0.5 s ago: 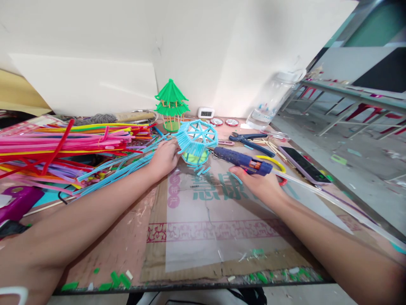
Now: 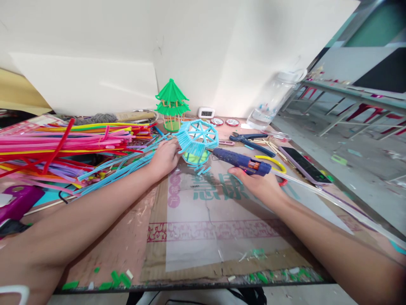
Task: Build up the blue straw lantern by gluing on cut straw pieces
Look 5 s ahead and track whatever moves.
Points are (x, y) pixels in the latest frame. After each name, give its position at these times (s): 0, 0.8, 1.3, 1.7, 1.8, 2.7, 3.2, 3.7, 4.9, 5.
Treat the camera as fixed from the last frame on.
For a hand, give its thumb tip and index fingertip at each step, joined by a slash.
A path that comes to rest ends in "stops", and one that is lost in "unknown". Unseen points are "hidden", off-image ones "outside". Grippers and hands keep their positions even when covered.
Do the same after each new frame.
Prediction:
blue hot glue gun: (241, 160) (241, 161) (245, 160) (245, 160) (245, 160) (243, 160) (262, 114) (219, 113) (212, 108) (207, 112)
right hand: (228, 167)/(230, 165) (228, 167)/(229, 165) (229, 166)/(233, 166) (229, 165)/(234, 166) (230, 165)/(234, 167) (229, 166)/(230, 168) (248, 134)/(242, 141) (217, 125)/(220, 124) (210, 119)/(212, 124) (206, 120)/(208, 125)

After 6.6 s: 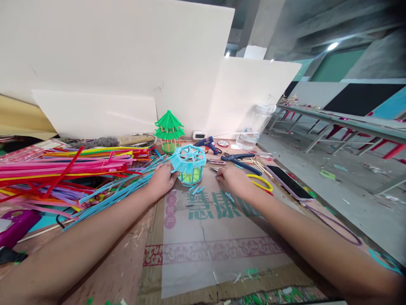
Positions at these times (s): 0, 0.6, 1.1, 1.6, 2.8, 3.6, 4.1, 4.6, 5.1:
short blue straw piece: hidden (209, 153) (204, 168) (202, 167) stops
right hand: (219, 178)/(219, 178) (211, 156)/(210, 153) (206, 169)/(204, 177) (204, 169)/(203, 177) (203, 169)/(202, 176) (199, 170)/(200, 178) (206, 166)/(207, 170) (200, 176)/(201, 162) (202, 175)/(200, 163)

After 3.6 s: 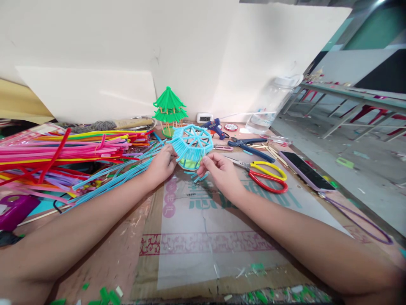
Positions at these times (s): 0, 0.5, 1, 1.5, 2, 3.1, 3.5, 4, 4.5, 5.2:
right hand: (201, 156)/(203, 165) (210, 151)/(211, 155) (203, 163)/(203, 146) (205, 161)/(203, 147) (202, 162)/(201, 148) (203, 160)/(200, 143) (206, 157)/(207, 149) (203, 152)/(201, 161) (202, 156)/(201, 163) (204, 157)/(209, 151)

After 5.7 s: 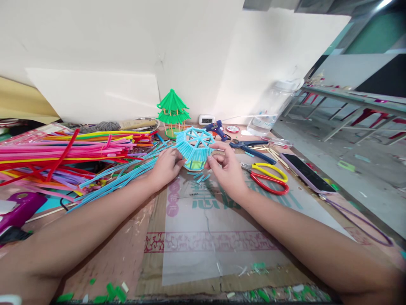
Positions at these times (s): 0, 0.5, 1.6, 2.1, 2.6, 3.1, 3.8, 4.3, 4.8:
right hand: (208, 157)/(209, 147) (208, 158)/(207, 149) (205, 156)/(207, 164) (202, 158)/(203, 168) (206, 155)/(207, 165) (206, 155)/(206, 167) (210, 160)/(207, 147) (213, 161)/(203, 147) (211, 163)/(203, 147)

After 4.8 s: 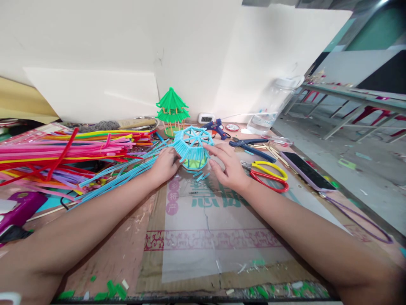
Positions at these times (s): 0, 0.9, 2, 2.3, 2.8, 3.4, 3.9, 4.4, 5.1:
left hand: (184, 160)/(180, 161) (184, 160)/(182, 160) (183, 159)/(180, 160) (181, 161)/(182, 158) (195, 130)/(189, 134) (204, 144)/(199, 147) (203, 145)/(199, 147) (202, 145)/(199, 147) (173, 108)/(175, 119)
right hand: (210, 161)/(202, 146) (208, 161)/(202, 147) (208, 153)/(206, 164) (206, 153)/(206, 167) (205, 152)/(207, 165) (201, 158)/(201, 164) (202, 155)/(202, 165) (201, 156)/(201, 164) (205, 152)/(207, 166)

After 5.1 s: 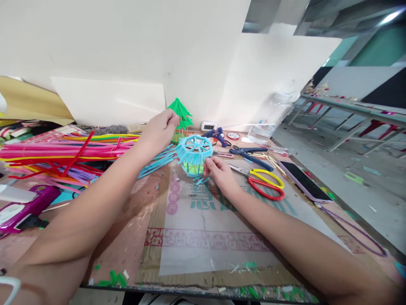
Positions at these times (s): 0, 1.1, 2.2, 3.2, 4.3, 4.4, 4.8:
long blue straw: hidden hidden hidden hidden (128, 195) (136, 196) (156, 201)
left hand: (178, 117)/(179, 127) (179, 164)/(178, 167) (174, 164)/(178, 167) (180, 165)/(179, 169) (165, 170)/(165, 173) (175, 169)/(175, 171) (190, 174)/(189, 175)
right hand: (205, 158)/(207, 170) (208, 158)/(205, 166) (223, 152)/(226, 161) (220, 157)/(219, 162) (229, 146)/(229, 155) (226, 147)/(224, 154) (209, 163)/(201, 166)

